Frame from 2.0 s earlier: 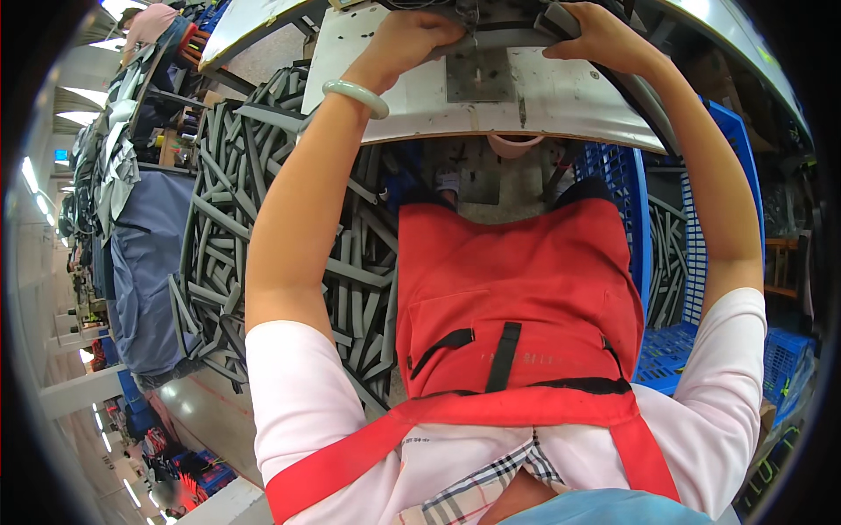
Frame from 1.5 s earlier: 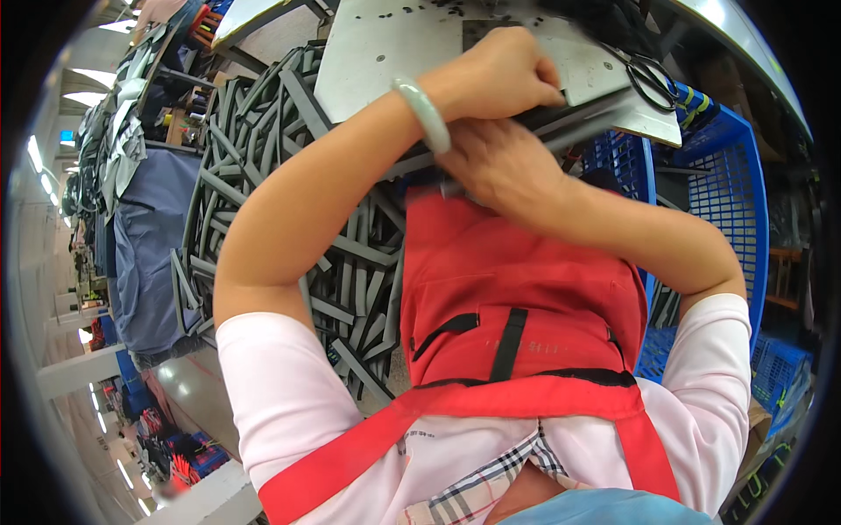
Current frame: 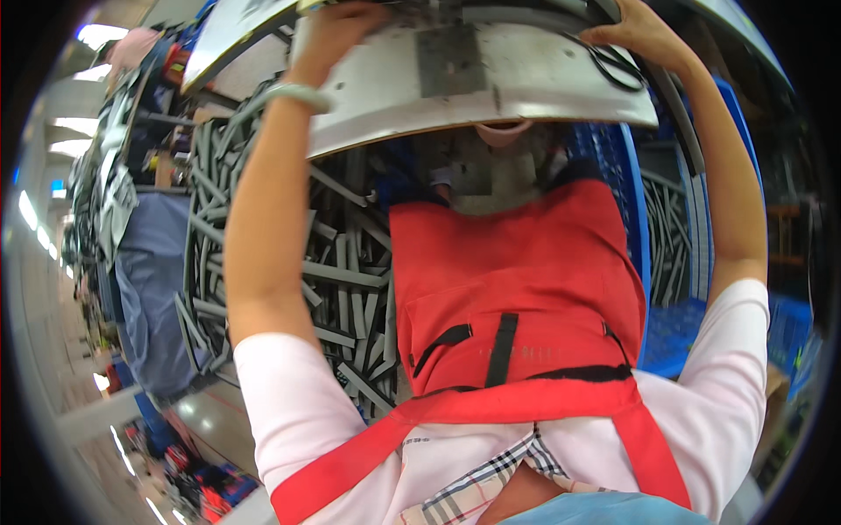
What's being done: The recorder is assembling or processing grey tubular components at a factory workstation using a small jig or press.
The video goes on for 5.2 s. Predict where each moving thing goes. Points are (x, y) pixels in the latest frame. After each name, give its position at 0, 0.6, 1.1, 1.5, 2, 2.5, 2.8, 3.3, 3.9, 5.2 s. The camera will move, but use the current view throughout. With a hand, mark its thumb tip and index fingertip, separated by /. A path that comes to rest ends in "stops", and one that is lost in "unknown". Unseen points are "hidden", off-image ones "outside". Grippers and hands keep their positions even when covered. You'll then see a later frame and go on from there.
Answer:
chain of linked grey strips: (269, 94) (476, 198) (471, 230) (466, 261) (449, 203) (374, 151) (371, 146) (370, 143) (389, 150) (430, 81)
bunch of grey strips: hidden hidden (584, 251) (588, 248) (603, 144) (556, 44) (545, 36) (546, 36) (513, 126) (567, 59)
left hand: (400, 11)/(397, 16) (595, 277)/(600, 267) (479, 185)/(481, 164) (517, 218)/(517, 237) (495, 175)/(495, 178) (448, 64)/(444, 58) (438, 53)/(435, 48) (438, 51)/(436, 44) (459, 68)/(443, 70) (452, 84)/(446, 79)
right hand: (639, 63)/(635, 41) (590, 201)/(571, 209) (565, 253)/(555, 257) (580, 265)/(561, 230) (558, 167)/(555, 143) (507, 62)/(494, 29) (501, 54)/(489, 21) (498, 48)/(483, 15) (474, 145)/(458, 124) (530, 84)/(517, 37)

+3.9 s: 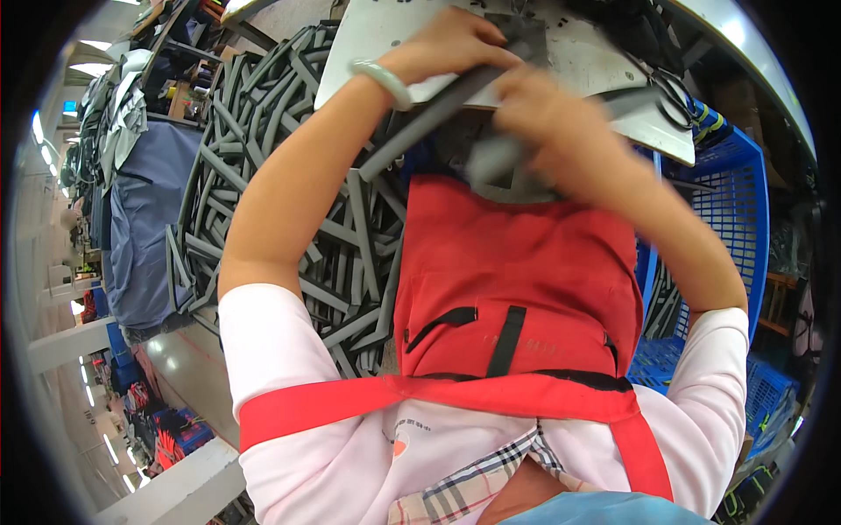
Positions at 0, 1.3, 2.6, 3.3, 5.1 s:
chain of linked grey strips: (427, 118) (489, 59) (366, 172) (421, 221) (408, 114)
bunch of grey strips: (565, 125) (627, 77) (624, 17) (581, 138) (651, 49)
left hand: (521, 55)/(501, 52) (514, 67)/(505, 61) outside/(483, 3) (491, 126)/(495, 158) (483, 10)/(481, 19)
right hand: (521, 133)/(511, 108) (586, 89)/(584, 42) (601, 30)/outside (557, 162)/(540, 127) (627, 61)/(630, 21)

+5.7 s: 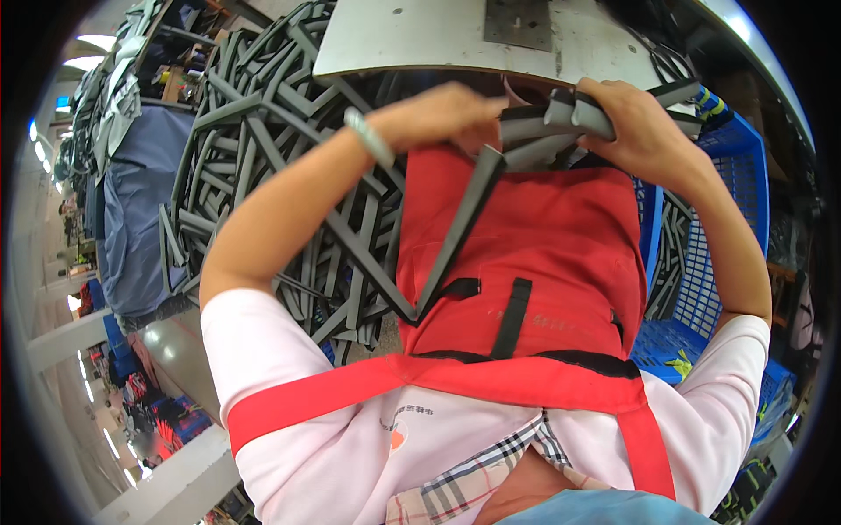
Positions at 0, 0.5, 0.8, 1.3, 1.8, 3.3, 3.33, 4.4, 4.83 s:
chain of linked grey strips: (460, 223) (449, 176) (456, 101) (439, 71) (447, 68) (529, 14) (529, 13) outside (411, 71)
bunch of grey strips: (591, 115) (626, 59) (639, 31) (628, 10) (636, 19) (658, 37) (658, 36) (699, 50) (731, 229)
left hand: (512, 107)/(504, 134) (505, 81)/(515, 76) outside/(516, 30) outside outside (507, 8)/(499, 9) (508, 4)/(500, 6) outside (433, 24)/(422, 27)
right hand: (588, 137)/(577, 99) (607, 83)/(608, 21) (608, 43)/outside (590, 19)/outside (605, 28)/outside (638, 58)/(638, 12) (638, 55)/(638, 10) (683, 64)/(679, 40) (723, 213)/(733, 212)

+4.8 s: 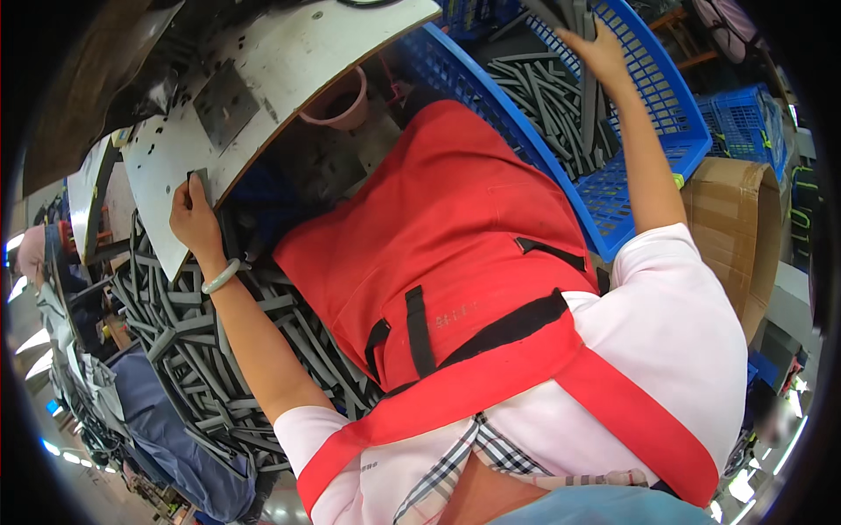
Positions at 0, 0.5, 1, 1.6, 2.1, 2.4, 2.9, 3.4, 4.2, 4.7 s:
chain of linked grey strips: (217, 217) (403, 142) (369, 245) (297, 234) (189, 129) (199, 123) (190, 114) (210, 225) (238, 205) (202, 144)
bunch of grey strips: hidden hidden (435, 141) (383, 153) (264, 36) (272, 33) (260, 22) (266, 135) (296, 85) (278, 25)
left hand: (193, 175)/(194, 179) (391, 128)/(389, 127) (367, 223)/(377, 226) (318, 241)/(318, 224) (186, 126)/(192, 124) (192, 120)/(196, 119) (185, 106)/(188, 100) (215, 150)/(212, 143) (252, 201)/(251, 174) (192, 132)/(199, 130)
right hand: (557, 36)/(568, 23) (398, 232)/(367, 193) (436, 128)/(422, 138) (373, 201)/(346, 185) (238, 82)/(210, 64) (248, 81)/(223, 60) (236, 67)/(212, 52) (261, 198)/(241, 199) (292, 131)/(243, 116) (272, 45)/(241, 28)

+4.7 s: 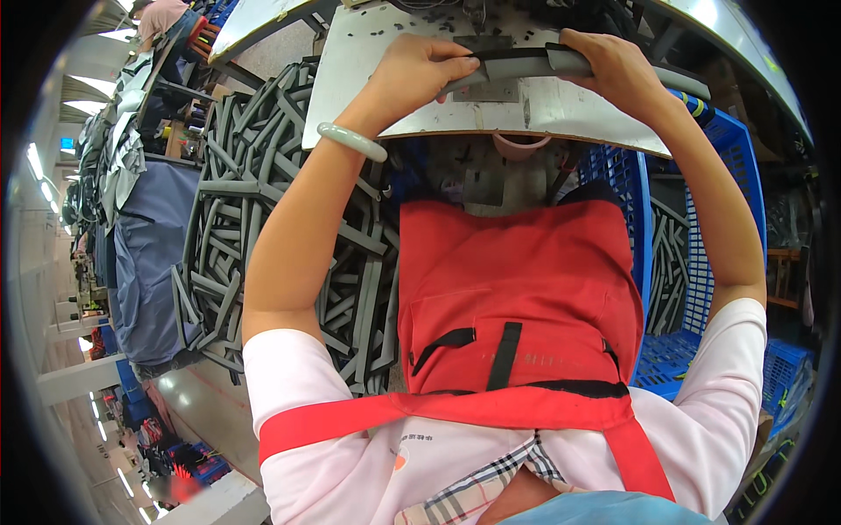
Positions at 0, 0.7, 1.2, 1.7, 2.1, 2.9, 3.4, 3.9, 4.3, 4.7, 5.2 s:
chain of linked grey strips: (460, 79) (428, 70) (388, 244) (462, 111) (417, 113) (405, 90) (385, 218) (397, 280) (376, 234) (376, 185) (367, 182)
bunch of grey strips: (585, 63) (582, 39) (535, 156) (579, 86) (585, 62) (581, 37) (527, 161) (565, 136) (591, 69) (602, 64) (609, 58)
left hand: (475, 66)/(469, 67) (472, 35)/(470, 37) (559, 113)/(547, 108) (468, 127)/(475, 110) (476, 70)/(476, 77) (469, 38)/(471, 41) (502, 79)/(485, 92) (476, 215)/(473, 220) (467, 153)/(470, 167) (465, 99)/(460, 98) (471, 82)/(466, 78)
right hand: (567, 70)/(560, 35) (562, 49)/(559, 20) (471, 186)/(467, 177) (585, 101)/(573, 59) (586, 77)/(578, 36) (579, 56)/(577, 23) (501, 158)/(487, 140) (567, 154)/(546, 108) (594, 105)/(586, 40) (594, 94)/(602, 34) (598, 87)/(608, 29)

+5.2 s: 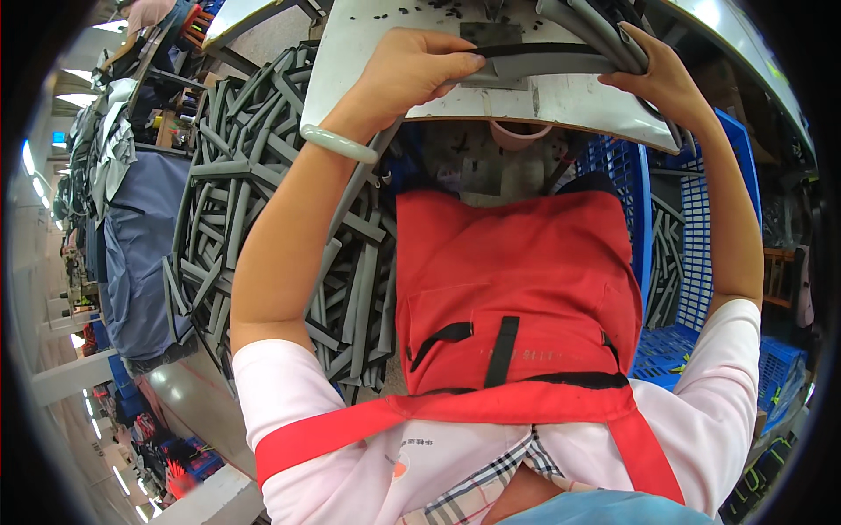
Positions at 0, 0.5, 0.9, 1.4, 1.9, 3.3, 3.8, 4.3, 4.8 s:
chain of linked grey strips: (368, 164) (384, 142) (386, 297) (373, 306) (421, 281) (378, 262) (310, 157) (472, 55) (472, 43)
bunch of grey strips: (618, 50) (613, 33) (592, 304) (530, 285) (536, 288) (581, 230) (627, 105) (611, 53) (608, 40)
left hand: (484, 63)/(476, 61) (499, 25)/(490, 25) (463, 360)/(454, 351) (297, 351)/(283, 334) (360, 344)/(356, 325) (470, 274)/(472, 268) (481, 127)/(471, 111) (488, 49)/(479, 49) (484, 32)/(477, 33)
right hand: (606, 77)/(617, 23) (607, 59)/(616, 16) (600, 294)/(595, 262) (547, 319)/(547, 284) (548, 315)/(551, 289) (588, 257)/(595, 223) (621, 151)/(633, 99) (604, 81)/(617, 38) (600, 65)/(612, 25)

